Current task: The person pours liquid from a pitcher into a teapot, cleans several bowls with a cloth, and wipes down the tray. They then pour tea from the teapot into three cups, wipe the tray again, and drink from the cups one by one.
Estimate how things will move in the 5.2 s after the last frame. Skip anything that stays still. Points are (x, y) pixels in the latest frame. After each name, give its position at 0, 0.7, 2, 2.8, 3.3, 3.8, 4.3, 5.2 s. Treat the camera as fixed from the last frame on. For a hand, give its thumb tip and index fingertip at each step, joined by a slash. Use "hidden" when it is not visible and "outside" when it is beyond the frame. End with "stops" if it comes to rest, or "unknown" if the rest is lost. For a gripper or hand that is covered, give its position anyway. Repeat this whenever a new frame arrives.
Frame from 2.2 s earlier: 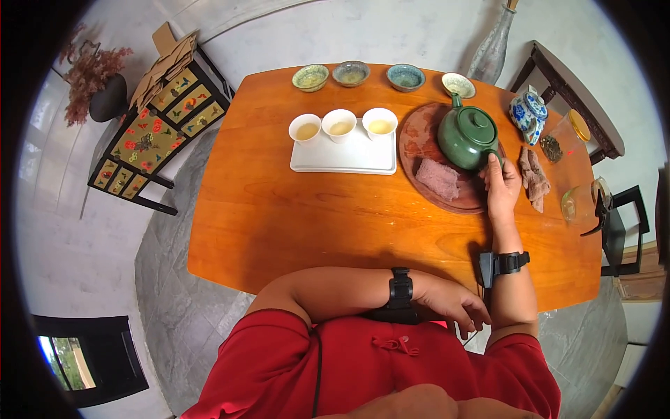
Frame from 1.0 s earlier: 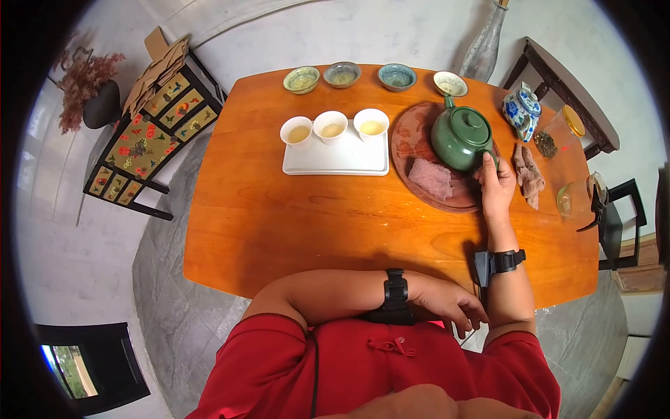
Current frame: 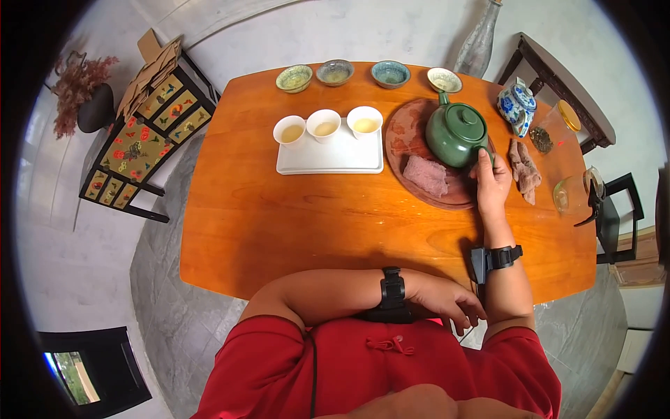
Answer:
left hand: (466, 328)/(482, 320) (467, 328)/(482, 320) (470, 326)/(483, 320) (470, 326)/(483, 320) (469, 327)/(483, 323) (466, 329)/(468, 333) (466, 329)/(466, 334) unknown

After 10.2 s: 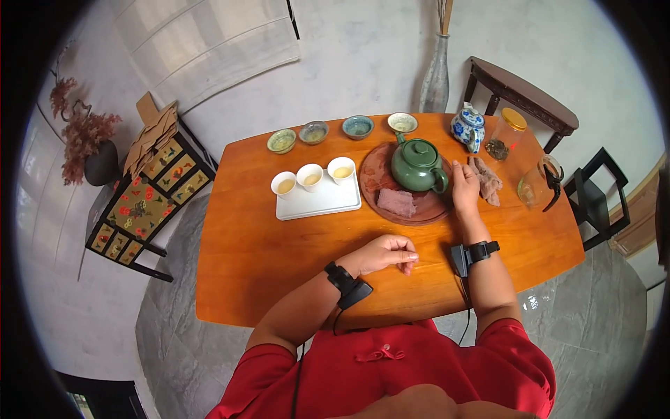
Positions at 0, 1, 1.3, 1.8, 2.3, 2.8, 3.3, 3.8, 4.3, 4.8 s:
blue and white porcelain teapot: (467, 127) (463, 129) (446, 116) (435, 123) (432, 122) (430, 121) (417, 109) (387, 111) (380, 113) (337, 117)
right hand: (455, 161)/(451, 175) (472, 125)/(471, 139) (459, 111)/(465, 130) (436, 113)/(447, 124) (429, 112)/(446, 121) (427, 112)/(447, 120) (418, 96)/(434, 111) (381, 98)/(403, 109) (371, 100)/(396, 106) (326, 108)/(351, 106)

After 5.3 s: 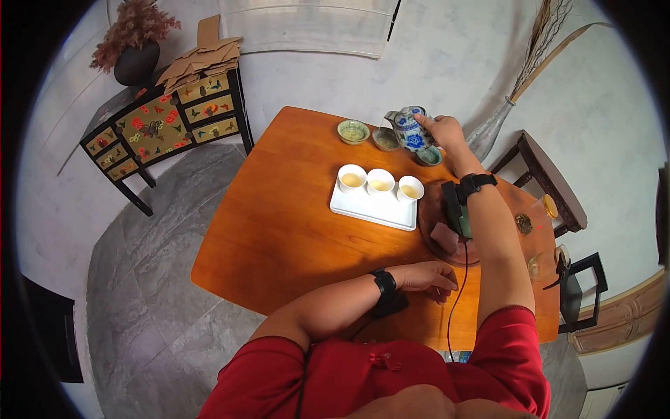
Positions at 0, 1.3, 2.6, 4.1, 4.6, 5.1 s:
blue and white porcelain teapot: (411, 128) (389, 129) (507, 196) stops
right hand: (415, 114)/(428, 131) (387, 119)/(406, 130) (519, 191)/(511, 207) (520, 239)/(516, 244) (506, 239)/(503, 244) (506, 239)/(503, 244)

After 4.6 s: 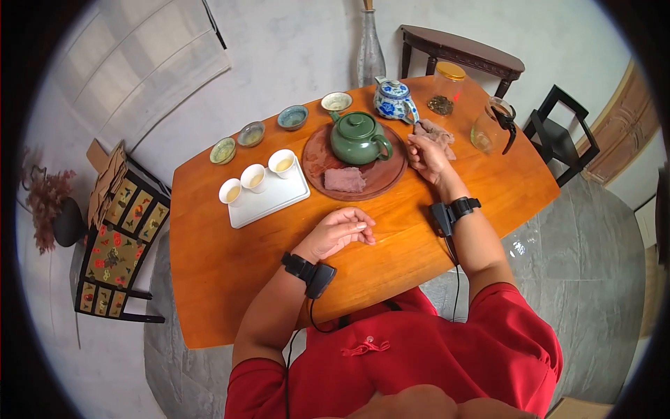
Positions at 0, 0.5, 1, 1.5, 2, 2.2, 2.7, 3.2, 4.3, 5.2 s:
left hand: (361, 225)/(371, 224) (363, 226)/(372, 225) (361, 228)/(363, 234) (363, 234)/(341, 233) (363, 233)/(339, 229) (359, 222)/(335, 228) (353, 211)/(359, 223) (354, 216)/(351, 228) (357, 221)/(357, 228) (358, 220)/(363, 226)

